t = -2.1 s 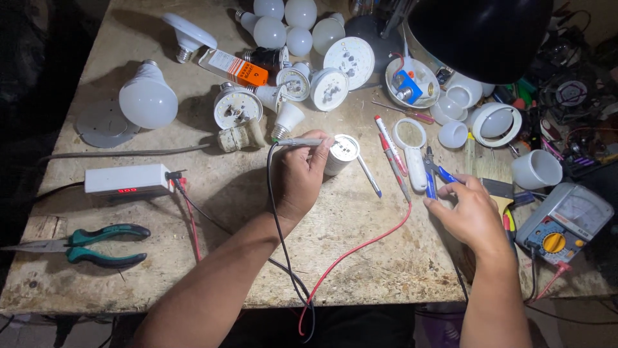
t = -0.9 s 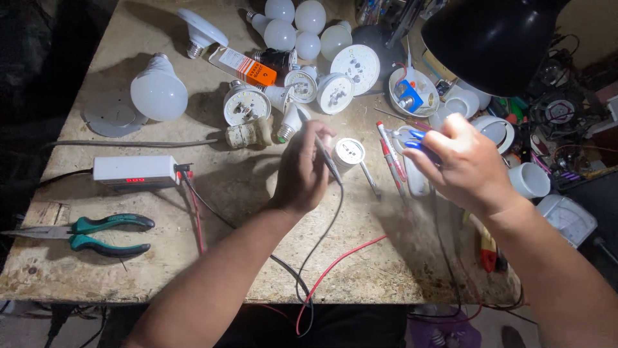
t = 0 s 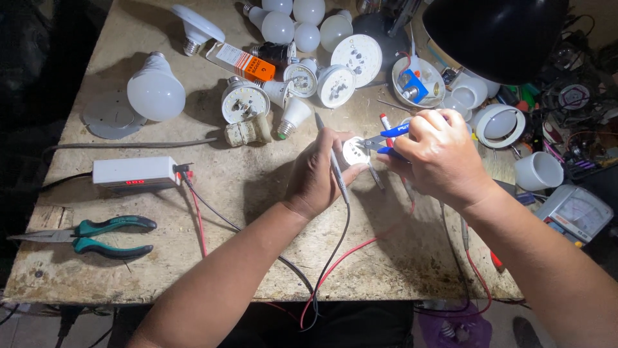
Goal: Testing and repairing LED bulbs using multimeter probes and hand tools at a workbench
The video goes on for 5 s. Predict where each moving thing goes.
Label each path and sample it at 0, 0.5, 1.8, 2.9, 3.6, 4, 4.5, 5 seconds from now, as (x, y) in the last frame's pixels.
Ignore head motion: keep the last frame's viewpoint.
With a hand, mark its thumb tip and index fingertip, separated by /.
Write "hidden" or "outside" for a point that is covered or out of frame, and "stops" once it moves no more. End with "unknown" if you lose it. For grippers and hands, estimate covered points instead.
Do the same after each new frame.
blue-handled flush cutters: (388, 140) (383, 146) (382, 171) (445, 176) (461, 183) stops
grey probe with black lead: (332, 159) (331, 158) (336, 163) (327, 153) (307, 144) (314, 159) (307, 146) (302, 139)
red-tipped probe with red lead: (407, 187) (407, 187) (407, 187) (407, 187) (421, 164) (409, 163) (441, 136) (444, 135)
left hand: (366, 167)/(340, 150) (365, 166)/(339, 150) (369, 183)/(344, 164) (365, 167)/(335, 153) (316, 126)/(309, 120) (334, 145)/(329, 111) (325, 126)/(329, 110) (332, 131)/(328, 132)
right hand: (385, 153)/(404, 149) (385, 157)/(403, 157) (369, 180)/(392, 190) (430, 182)/(450, 198) (402, 180)/(403, 167) (400, 172)/(394, 171) (408, 123)/(424, 111) (407, 123)/(401, 115)

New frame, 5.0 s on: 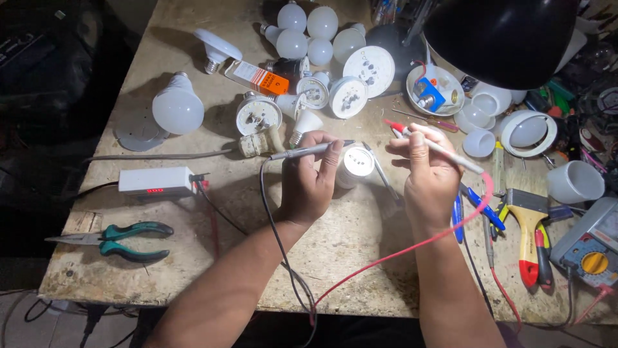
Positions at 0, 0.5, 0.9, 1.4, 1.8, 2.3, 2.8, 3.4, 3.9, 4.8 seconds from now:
red-tipped probe with red lead: (435, 147) (424, 160) (419, 156) (417, 154) stops
right hand: (416, 134)/(410, 126) (388, 154)/(387, 152) (380, 148)/(380, 146) (383, 145)/(383, 146) (379, 146)/(379, 145) (383, 146)/(382, 146) stops

